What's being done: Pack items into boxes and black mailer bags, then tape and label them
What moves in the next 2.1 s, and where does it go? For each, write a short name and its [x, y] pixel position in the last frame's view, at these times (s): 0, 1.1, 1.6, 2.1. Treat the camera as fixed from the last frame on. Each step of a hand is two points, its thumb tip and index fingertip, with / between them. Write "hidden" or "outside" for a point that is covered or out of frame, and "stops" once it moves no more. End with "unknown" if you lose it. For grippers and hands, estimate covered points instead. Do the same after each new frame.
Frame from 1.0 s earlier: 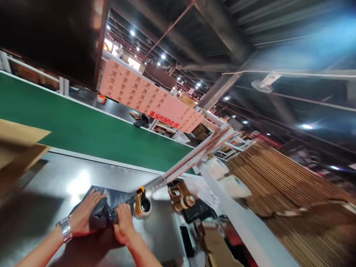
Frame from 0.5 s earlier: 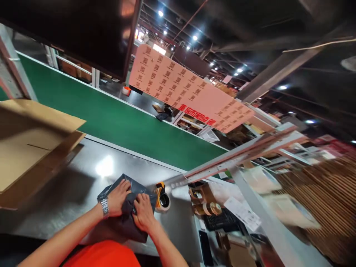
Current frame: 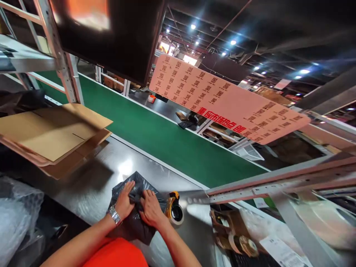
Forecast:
left hand: [132, 199]/[137, 184] [144, 213]/[139, 191] [138, 211]/[142, 195] [143, 202]/[143, 194]
right hand: [138, 211]/[140, 205] [143, 211]/[142, 208] [145, 199]/[139, 193] [147, 191]/[144, 190]

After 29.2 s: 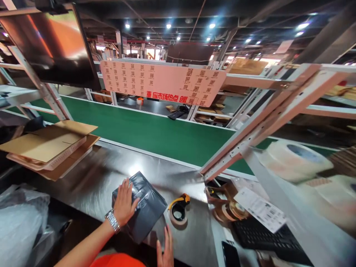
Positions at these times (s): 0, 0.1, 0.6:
left hand: [136, 196]/[132, 183] [143, 204]/[137, 189] [134, 220]/[138, 214]
right hand: [160, 241]/[162, 227] [168, 232]/[173, 221] [260, 228]/[267, 227]

